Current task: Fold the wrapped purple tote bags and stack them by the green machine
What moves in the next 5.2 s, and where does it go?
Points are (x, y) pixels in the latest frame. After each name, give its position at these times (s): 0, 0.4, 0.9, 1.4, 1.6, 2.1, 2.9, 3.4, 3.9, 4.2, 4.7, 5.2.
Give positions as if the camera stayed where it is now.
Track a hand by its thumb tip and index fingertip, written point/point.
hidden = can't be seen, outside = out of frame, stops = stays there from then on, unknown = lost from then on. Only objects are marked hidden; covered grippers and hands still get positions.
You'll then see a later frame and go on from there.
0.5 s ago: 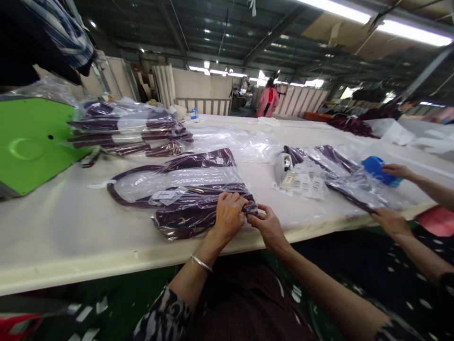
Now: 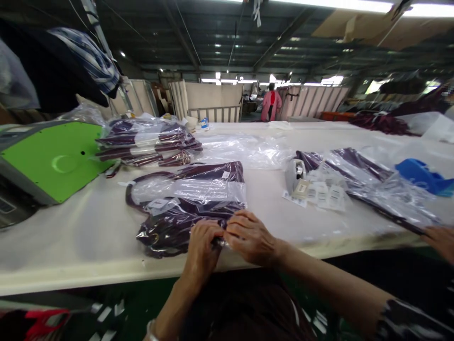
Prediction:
plastic-wrapped purple tote bag: (195, 200) (174, 216) (164, 218) (206, 216) (205, 196) (203, 195) (205, 192) (205, 195) (206, 194) (207, 193) (211, 191) (212, 190)
left hand: (219, 235)/(224, 235) (119, 307)/(125, 290) (82, 298)/(77, 284) (129, 221)/(131, 213) (129, 188)/(129, 170) (225, 237)/(222, 222) (217, 235)/(219, 226) (218, 233)/(224, 230) (217, 253)/(226, 239) (206, 250)/(200, 245) (217, 224)/(220, 234) (231, 227)/(227, 234)
right hand: (229, 239)/(227, 238) (118, 321)/(121, 306) (217, 212)/(217, 210) (252, 229)/(253, 234) (229, 203)/(230, 210) (234, 231)/(229, 229) (223, 224)/(215, 216) (229, 229)/(228, 223) (234, 232)/(227, 229) (229, 235)/(225, 232) (229, 224)/(229, 226) (229, 235)/(227, 232)

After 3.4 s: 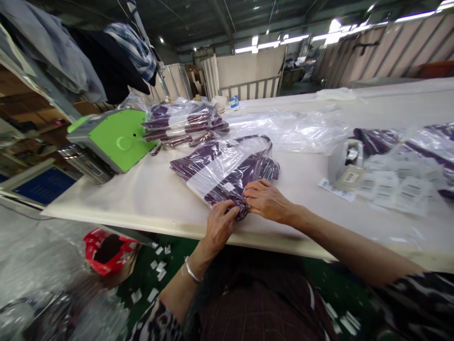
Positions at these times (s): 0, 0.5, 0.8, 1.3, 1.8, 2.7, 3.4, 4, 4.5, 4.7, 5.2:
left hand: (234, 210)/(240, 209) (232, 227)/(242, 217) (220, 223)/(217, 218) (233, 202)/(236, 212) (246, 207)/(243, 213) (245, 207)/(242, 207) (245, 214)/(244, 214) (242, 215)/(245, 221) unknown
right hand: (246, 209)/(246, 203) (251, 212)/(244, 209) (246, 214)/(243, 211) (246, 204)/(246, 206) (245, 214)/(242, 211) (245, 199)/(237, 192) (254, 220)/(243, 210) (236, 203)/(237, 200) (236, 204)/(237, 202) (281, 185)/(281, 185) (355, 157)/(357, 165)

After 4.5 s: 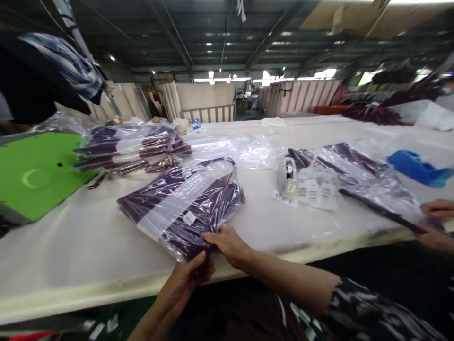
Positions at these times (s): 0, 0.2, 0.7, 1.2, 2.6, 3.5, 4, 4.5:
plastic-wrapped purple tote bag: (182, 205) (180, 206) (180, 207) (178, 206) (176, 212) (180, 210) (196, 213) (214, 215)
right hand: (202, 239)/(204, 235) (242, 208)/(243, 208) (292, 174)/(295, 179) (295, 175)/(298, 179) (202, 259)/(217, 259) (201, 254)/(202, 244) (233, 243)/(235, 241) (256, 207)/(262, 186)

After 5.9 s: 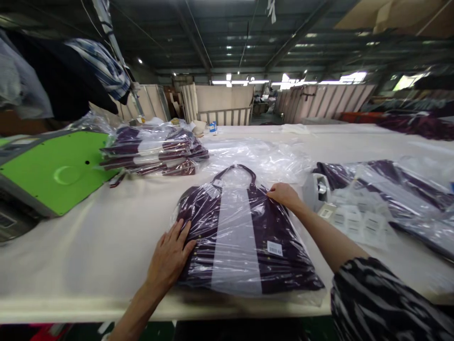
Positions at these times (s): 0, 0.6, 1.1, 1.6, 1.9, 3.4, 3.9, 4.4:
plastic-wrapped purple tote bag: (236, 235) (251, 231) (253, 236) (253, 234) (252, 232) (243, 201) (161, 98) (137, 62)
left hand: (193, 240)/(189, 223) (206, 240)/(205, 223) (214, 235)/(211, 215) (191, 226)/(192, 214) (188, 240)/(188, 225) (189, 246)/(196, 241) (143, 92)/(153, 104) (65, 49)/(74, 58)
right hand: (271, 193)/(271, 194) (286, 196)/(284, 196) (268, 201)/(269, 189) (284, 202)/(282, 190) (296, 246)/(292, 222) unknown

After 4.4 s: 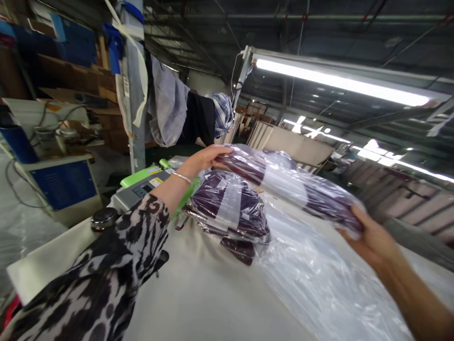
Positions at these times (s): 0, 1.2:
plastic-wrapped purple tote bag: (285, 184) (236, 198)
left hand: (233, 152)/(231, 153) (216, 197)/(213, 184)
right hand: (344, 204)/(333, 202) (265, 223)/(263, 230)

